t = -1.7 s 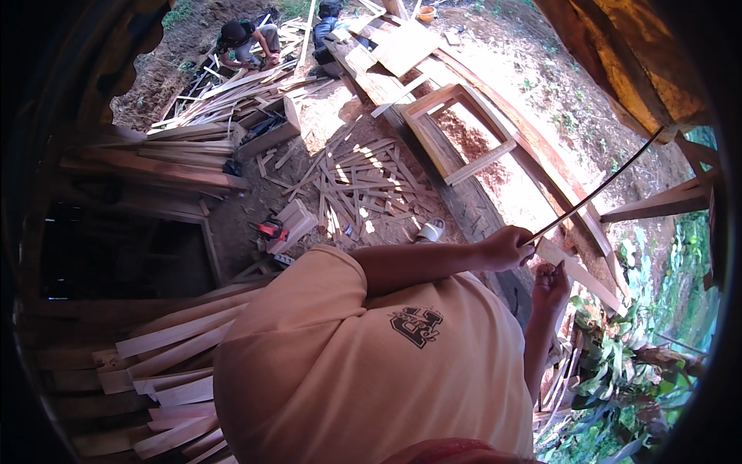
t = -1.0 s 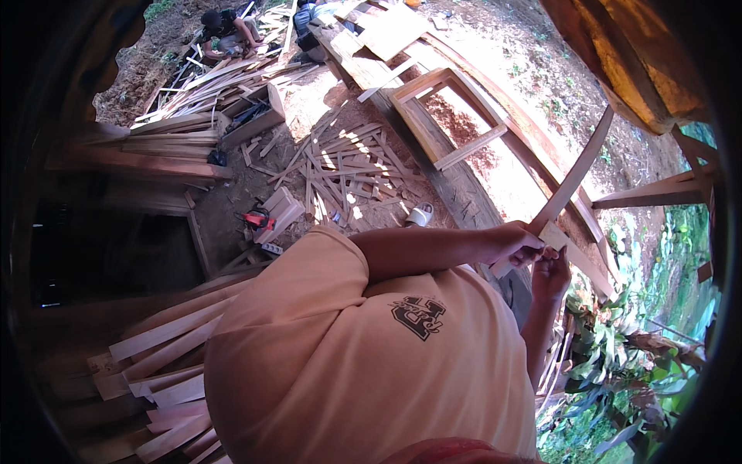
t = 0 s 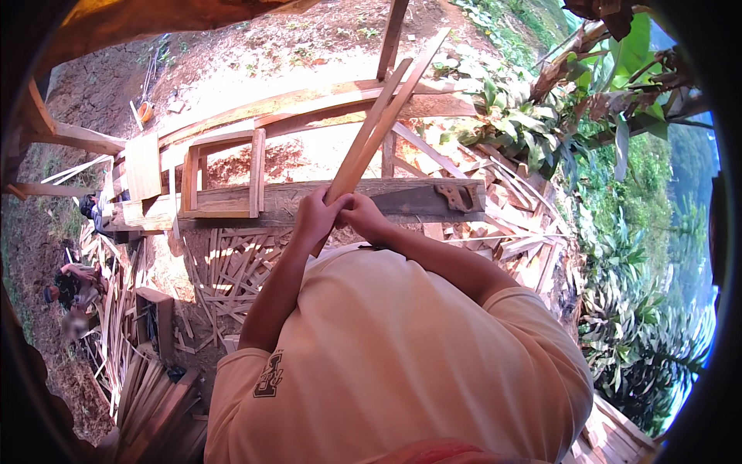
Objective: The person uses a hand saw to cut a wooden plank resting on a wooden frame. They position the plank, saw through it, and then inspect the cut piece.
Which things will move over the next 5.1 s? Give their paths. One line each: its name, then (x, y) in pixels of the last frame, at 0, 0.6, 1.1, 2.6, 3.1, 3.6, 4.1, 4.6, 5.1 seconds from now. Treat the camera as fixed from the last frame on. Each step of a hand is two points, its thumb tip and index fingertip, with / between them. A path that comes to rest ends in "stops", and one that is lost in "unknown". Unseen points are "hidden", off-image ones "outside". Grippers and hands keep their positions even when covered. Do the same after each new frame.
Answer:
short wooden slat: (362, 139) (356, 172) (340, 184) (340, 191) (340, 189) (340, 190) (344, 181) (344, 182) (341, 188)
long wooden slat: (385, 122) (376, 141) (361, 152) (361, 155) (361, 153) (360, 156) (365, 148) stops
left hand: (347, 197)/(335, 193) (339, 200)/(336, 213) (331, 204)/(334, 205) (325, 217)/(330, 206) (327, 217)/(329, 206) (321, 246)/(324, 232) (317, 246)/(319, 234) (317, 248)/(319, 232) (318, 253)/(317, 237)

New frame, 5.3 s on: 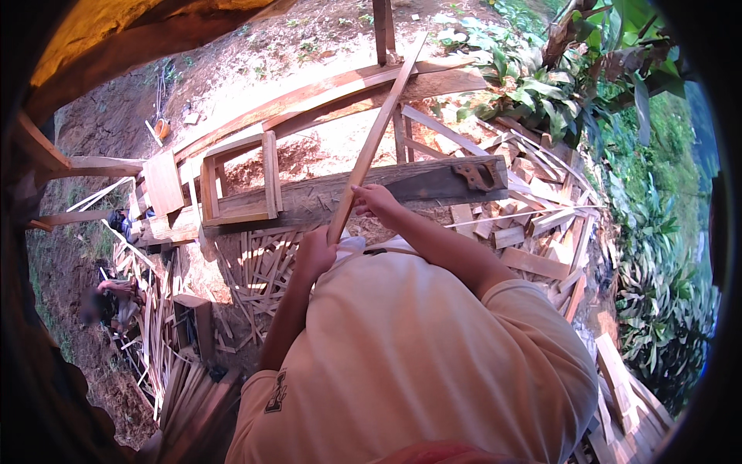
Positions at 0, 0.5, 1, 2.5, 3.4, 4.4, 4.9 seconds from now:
short wooden slat: (355, 182) (353, 186) (365, 194) (351, 176) (392, 211) (419, 209) (409, 188)
long wooden slat: (376, 137) (374, 138) (376, 153) (407, 114) (479, 187) (481, 191) (469, 165)
left hand: (337, 247)/(331, 233) (338, 241)/(331, 233) (323, 217)/(335, 221) (291, 244)/(292, 262) (324, 231)/(312, 242) (443, 217)/(433, 205) (433, 201)/(411, 187)
right hand: (351, 188)/(351, 197) (358, 179)/(359, 185) (373, 175)/(373, 178) (433, 106)/(396, 105) (515, 192)/(479, 167) (440, 205)/(437, 204) (479, 196)/(486, 191)

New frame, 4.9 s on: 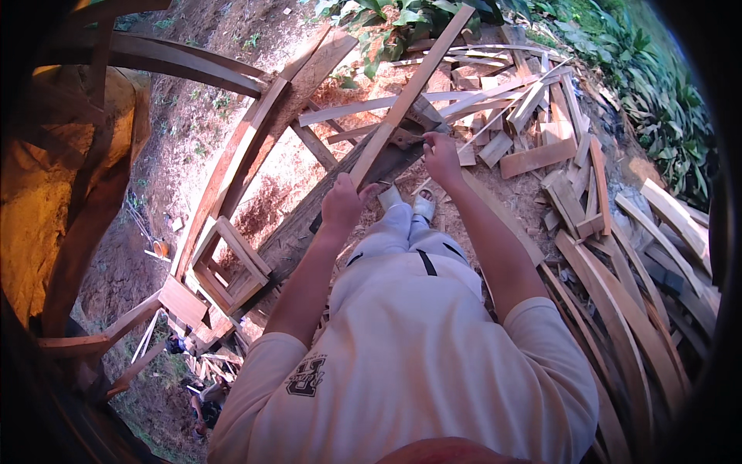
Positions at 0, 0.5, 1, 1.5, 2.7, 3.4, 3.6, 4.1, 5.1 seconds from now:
short wooden slat: (345, 191) (328, 189) (371, 163) (378, 149) (387, 152) stops
long wooden slat: (386, 130) (362, 131) (426, 109) (426, 111) (437, 117) stops
hand saw with wooden handle: (383, 160) (415, 167) (569, 230) (496, 143) (460, 114) (530, 168) (557, 168) (468, 105) (452, 104)
left hand: (374, 187)/(348, 188) (347, 179)/(330, 187) (406, 144)/(386, 142) (405, 142)/(387, 140) (407, 111)/(381, 105) (416, 115)/(393, 106) (419, 114)/(394, 105) (411, 110)/(388, 109) (432, 129)/(419, 118)
right hand: (422, 147)/(425, 137) (467, 152)/(472, 147) (565, 283)/(573, 276) (491, 128)/(493, 135) (437, 117)/(448, 116) (540, 221)/(535, 225) (551, 221)/(545, 230) (492, 154)/(487, 162) (480, 145)/(476, 154)

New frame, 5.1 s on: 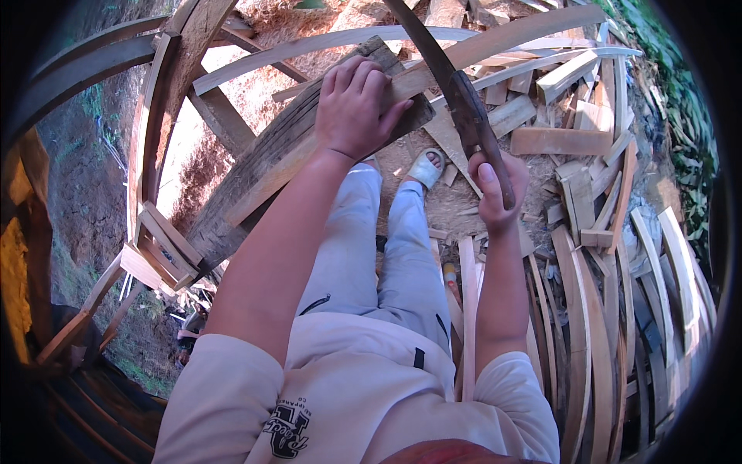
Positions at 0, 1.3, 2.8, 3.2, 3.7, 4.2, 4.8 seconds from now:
short wooden slat: (322, 133) (324, 135) (315, 136) (306, 140) (219, 182) (240, 181) (246, 170)
long wooden slat: (420, 74) (421, 73) (416, 72) (419, 77) (375, 106) (375, 106) (397, 83)
hand saw with wooden handle: (446, 77) (450, 78) (507, 181) (484, 205) (437, 218) (439, 223) (512, 108)
left hand: (406, 101)/(384, 79) (404, 101)/(382, 81) (402, 98)/(381, 78) (381, 99)/(360, 80) (260, 129)/(242, 118) (297, 133)/(281, 122) (402, 39)/(379, 29)
right hand: (483, 166)/(473, 171) (488, 157)/(479, 157) (513, 314)/(504, 312) (471, 310)/(469, 313) (438, 334)/(440, 337) (437, 331)/(440, 336) (518, 236)/(512, 241)

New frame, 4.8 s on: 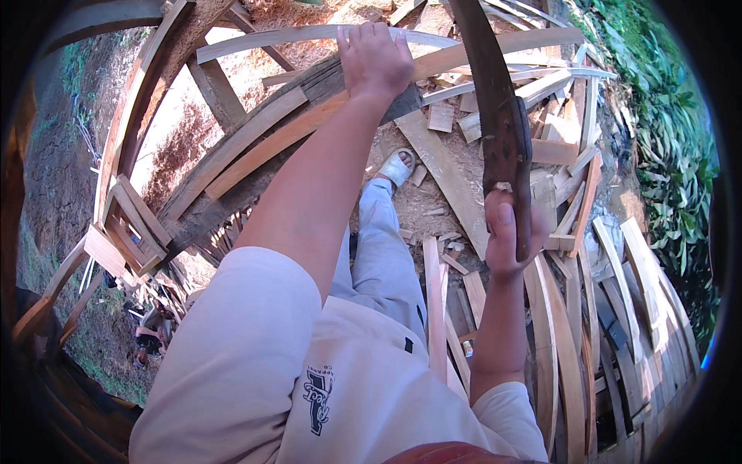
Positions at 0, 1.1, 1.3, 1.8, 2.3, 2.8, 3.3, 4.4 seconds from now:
hand saw with wooden handle: (496, 99) (458, 121) (475, 168) (439, 68) (487, 139) (438, 59) (480, 170) (445, 97)
left hand: (400, 38)/(380, 27) (389, 35)/(379, 42) (388, 37)/(379, 43) (393, 37)/(384, 43) (393, 41)/(384, 46) (394, 41)/(384, 45) (386, 38)/(378, 46) (386, 39)/(377, 45)
right hand: (500, 204)/(493, 213) (479, 213)/(478, 219) (491, 262)/(491, 263) (476, 150)/(476, 163) (525, 238)/(523, 250) (468, 128)/(470, 140) (506, 276)/(506, 277) (477, 188)/(480, 204)

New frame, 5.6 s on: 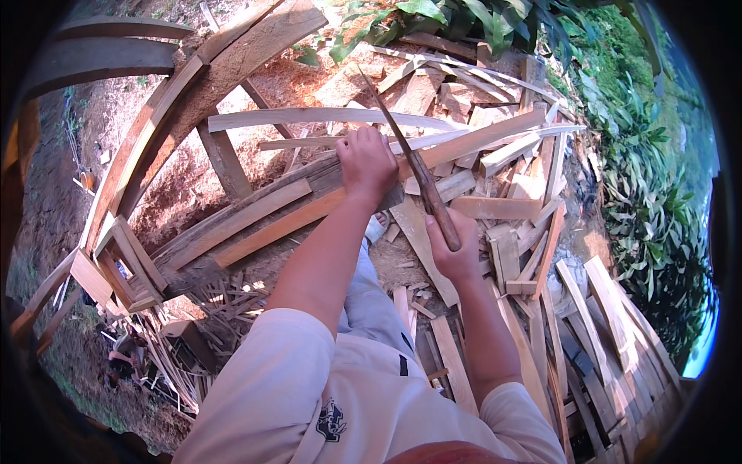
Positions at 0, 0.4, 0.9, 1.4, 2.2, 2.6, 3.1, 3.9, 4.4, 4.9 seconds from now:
long wooden slat: (383, 176) (384, 171) (382, 174) (380, 164) (360, 183) (358, 177) (360, 175) stops
hand saw with wooden handle: (409, 157) (411, 169) (451, 252) (448, 212) (427, 228) (435, 220) (438, 229) stops
left hand: (384, 138)/(377, 140) (379, 134)/(372, 136) (379, 136)/(371, 136) (378, 134)/(370, 134) (360, 184)/(339, 150) (355, 173)/(314, 143) (354, 171)/(313, 144) (385, 176)/(367, 128) stops
right hand: (436, 224)/(439, 237) (436, 240)/(441, 251) (470, 334)/(475, 346) (473, 276)/(478, 290) (446, 294)/(448, 307) (461, 284)/(462, 297) (460, 290)/(464, 303) (466, 289)/(465, 298) (461, 292)/(462, 300) (460, 293)/(462, 300)

